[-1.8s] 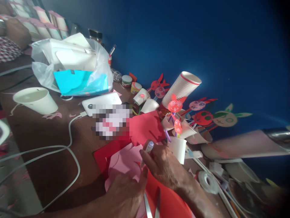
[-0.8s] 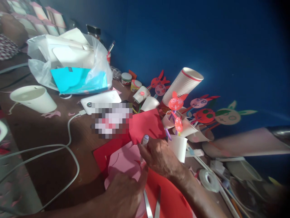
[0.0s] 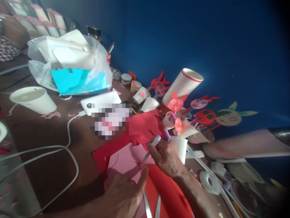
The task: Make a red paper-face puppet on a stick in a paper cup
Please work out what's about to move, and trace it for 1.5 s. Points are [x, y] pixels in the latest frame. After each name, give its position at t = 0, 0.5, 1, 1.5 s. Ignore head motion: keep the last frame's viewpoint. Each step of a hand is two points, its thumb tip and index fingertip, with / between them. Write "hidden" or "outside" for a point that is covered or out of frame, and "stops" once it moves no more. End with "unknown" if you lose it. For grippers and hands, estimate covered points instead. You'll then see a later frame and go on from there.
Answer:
white pen: [151, 149] [156, 152] [163, 156] [176, 169]
left hand: [129, 198]/[146, 169] [130, 200]/[145, 167] [124, 199]/[144, 167] [129, 191]/[144, 164]
right hand: [149, 144]/[152, 154] [154, 146]/[155, 155] [161, 153]/[159, 161] [173, 165]/[170, 171]

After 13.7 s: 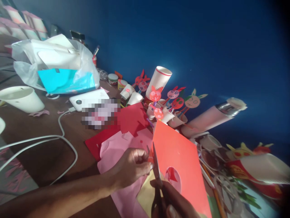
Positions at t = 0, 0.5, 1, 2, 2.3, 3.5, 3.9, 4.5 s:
black-handled scissors: hidden hidden hidden [157, 175] [157, 175] hidden hidden [159, 181]
bright red paper sheet with a round hole: [179, 167] [172, 154] [170, 149] [169, 149] [169, 149] [171, 154] [170, 153] [172, 152]
left hand: [152, 166]/[148, 169] [152, 161]/[150, 164] [152, 162]/[148, 165] [153, 161]/[149, 164] [153, 161]/[148, 164] [150, 153]/[148, 158] [149, 153]/[143, 160] [149, 154]/[144, 160]

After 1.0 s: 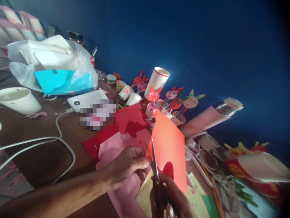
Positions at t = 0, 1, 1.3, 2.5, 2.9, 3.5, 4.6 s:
black-handled scissors: hidden [156, 176] [156, 176] hidden hidden [158, 182] [156, 176]
bright red paper sheet with a round hole: [169, 150] [167, 149] [167, 150] [170, 155] [169, 153] [170, 152] [176, 154]
left hand: [151, 163]/[147, 166] [152, 162]/[148, 165] [151, 162]/[147, 165] [149, 154]/[147, 159] [147, 154]/[142, 161] [148, 155]/[143, 161] [149, 159]/[141, 164]

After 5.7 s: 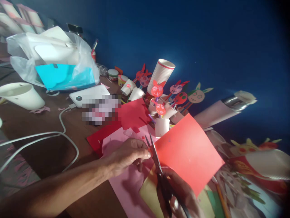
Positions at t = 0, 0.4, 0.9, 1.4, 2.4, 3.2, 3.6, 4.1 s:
bright red paper sheet with a round hole: [188, 154] [190, 157] [193, 159] [190, 159] [190, 160] [190, 174] [185, 179] [184, 182]
left hand: [150, 155]/[145, 158] [150, 155]/[143, 158] [150, 156]/[144, 157] [150, 157]/[145, 159] [157, 152]/[154, 155] [149, 155]/[145, 155] [148, 156]/[147, 157] [148, 157]/[147, 157]
right hand: [172, 201]/[155, 176] [171, 200]/[153, 170] [174, 202]/[155, 174] [171, 206]/[155, 176] [170, 201]/[156, 172] [169, 202]/[154, 172] [167, 202]/[153, 174] [165, 204]/[153, 174]

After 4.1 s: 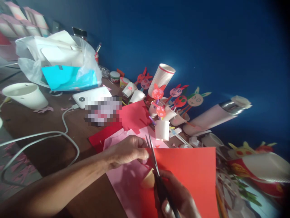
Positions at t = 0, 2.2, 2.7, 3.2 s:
black-handled scissors: [158, 174] hidden [174, 162] [162, 167]
bright red paper sheet with a round hole: [183, 182] [163, 185] [153, 189] [153, 189]
left hand: [149, 157]/[148, 157] [147, 154]/[148, 156] [154, 172]/[149, 174] [151, 190]/[156, 186]

